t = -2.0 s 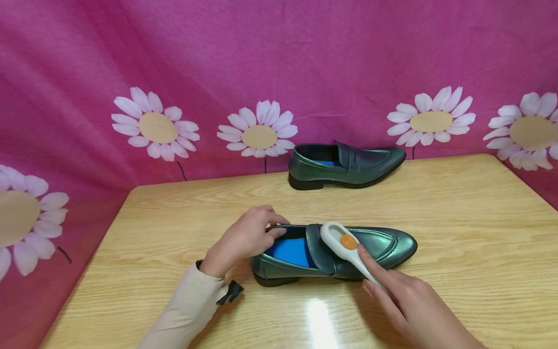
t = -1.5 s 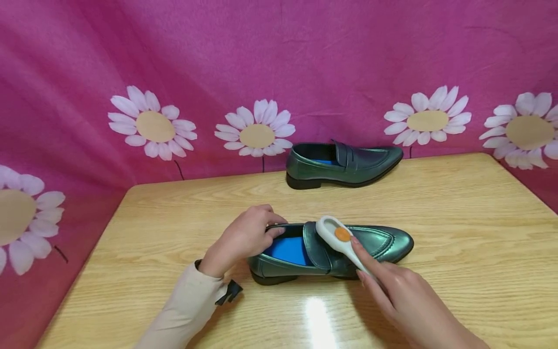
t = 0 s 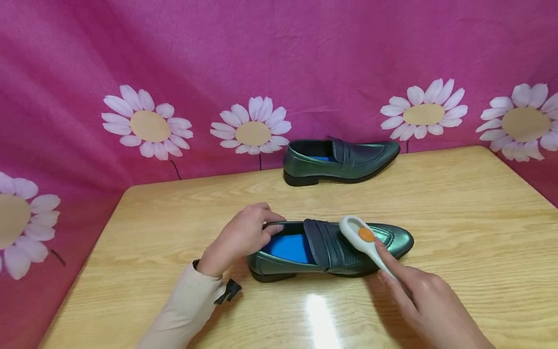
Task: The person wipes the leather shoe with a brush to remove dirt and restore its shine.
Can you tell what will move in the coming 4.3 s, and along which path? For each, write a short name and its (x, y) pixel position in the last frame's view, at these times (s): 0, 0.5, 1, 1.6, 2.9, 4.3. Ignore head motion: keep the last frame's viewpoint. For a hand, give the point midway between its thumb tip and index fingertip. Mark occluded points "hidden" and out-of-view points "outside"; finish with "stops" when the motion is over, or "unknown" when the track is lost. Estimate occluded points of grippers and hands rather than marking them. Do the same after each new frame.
white shoe brush with orange button: (375, 249) (391, 252) (421, 246) (382, 261) (373, 273) (412, 248)
right hand: (376, 255) (389, 257) (420, 248) (384, 264) (373, 279) (409, 253)

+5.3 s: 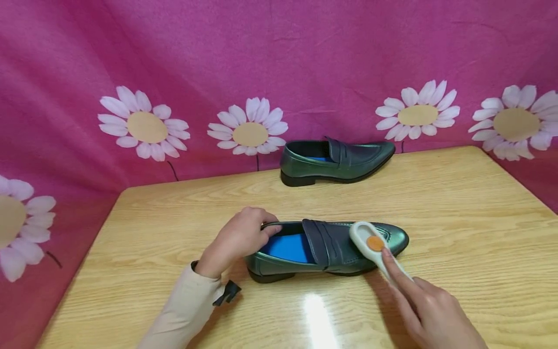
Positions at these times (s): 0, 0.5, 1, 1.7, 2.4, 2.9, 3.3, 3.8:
dark green leather loafer: (324, 250) (324, 249) (324, 251) (324, 251) (342, 230) (338, 227) (339, 246) (340, 248)
white shoe brush with orange button: (384, 257) (406, 241) (352, 236) (399, 239) (404, 226) (423, 223) (440, 242) (407, 252)
left hand: (284, 225) (284, 226) (285, 227) (262, 240) (273, 228) (275, 240) (273, 278) (274, 283)
right hand: (382, 264) (398, 244) (352, 239) (390, 244) (398, 232) (419, 228) (435, 245) (403, 256)

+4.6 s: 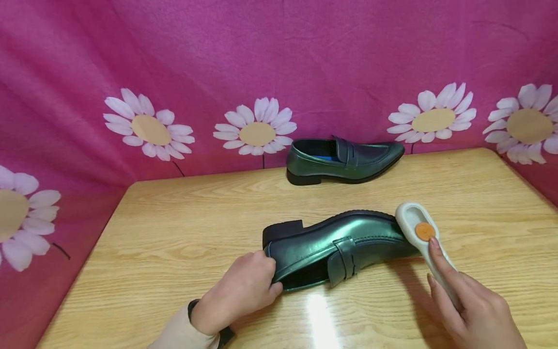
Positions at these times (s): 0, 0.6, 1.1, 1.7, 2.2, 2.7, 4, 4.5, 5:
white shoe brush with orange button: (432, 249) (422, 257) (406, 257) (394, 256) (387, 265) (390, 263) (392, 253) (376, 262) (378, 266)
left hand: (277, 279) (283, 285) (283, 285) (283, 285) (283, 286) (282, 286) (283, 293) stops
right hand: (421, 258) (411, 264) (402, 268) (392, 266) (389, 273) (389, 272) (392, 265) (382, 274) (382, 279)

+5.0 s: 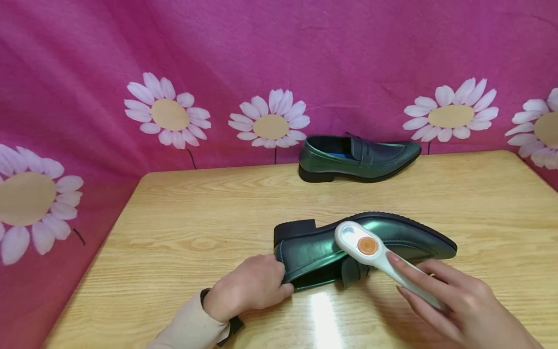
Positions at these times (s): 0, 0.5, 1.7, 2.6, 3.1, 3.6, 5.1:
white shoe brush with orange button: (386, 261) (384, 251) (383, 271) (377, 267) (378, 259) (372, 266) (390, 251)
right hand: (389, 274) (385, 263) (391, 282) (384, 280) (383, 269) (377, 279) (389, 262)

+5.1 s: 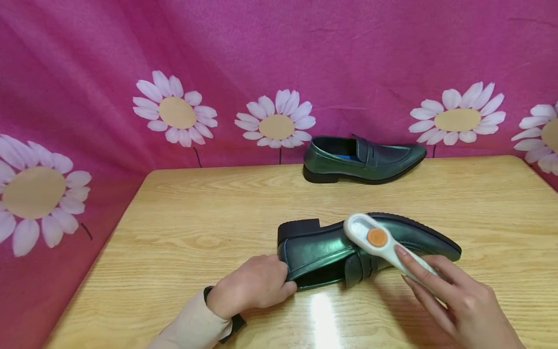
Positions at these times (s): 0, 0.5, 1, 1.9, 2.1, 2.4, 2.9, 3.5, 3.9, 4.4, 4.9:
white shoe brush with orange button: (395, 253) (361, 289) (389, 255) (364, 269) (345, 298) (363, 262) (356, 259) (345, 274) (337, 291) (334, 276) (323, 266)
right hand: (394, 264) (366, 292) (391, 268) (373, 282) (358, 298) (370, 279) (360, 275) (353, 283) (344, 298) (342, 287) (329, 276)

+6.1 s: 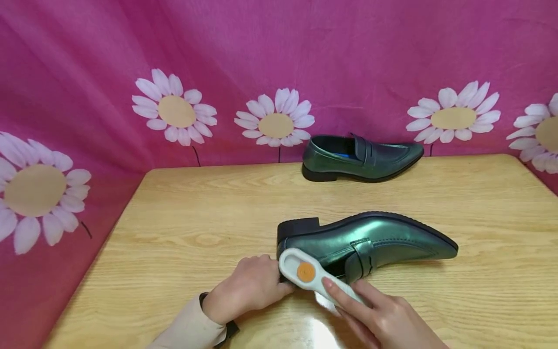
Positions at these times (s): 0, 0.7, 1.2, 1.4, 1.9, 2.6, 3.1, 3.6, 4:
dark green leather loafer: (359, 244) (359, 244) (359, 243) (359, 243) (360, 244) (361, 235) (356, 253) (294, 224) (238, 211)
white shoe brush with orange button: (323, 285) (336, 291) (371, 269) (369, 270) (348, 297) (428, 276) (431, 271) (443, 263) (438, 264)
left hand: (286, 283) (285, 282) (286, 280) (285, 280) (285, 282) (299, 232) (289, 219) (242, 214) (194, 210)
right hand: (329, 292) (347, 295) (374, 285) (373, 286) (355, 307) (428, 286) (437, 275) (447, 268) (444, 268)

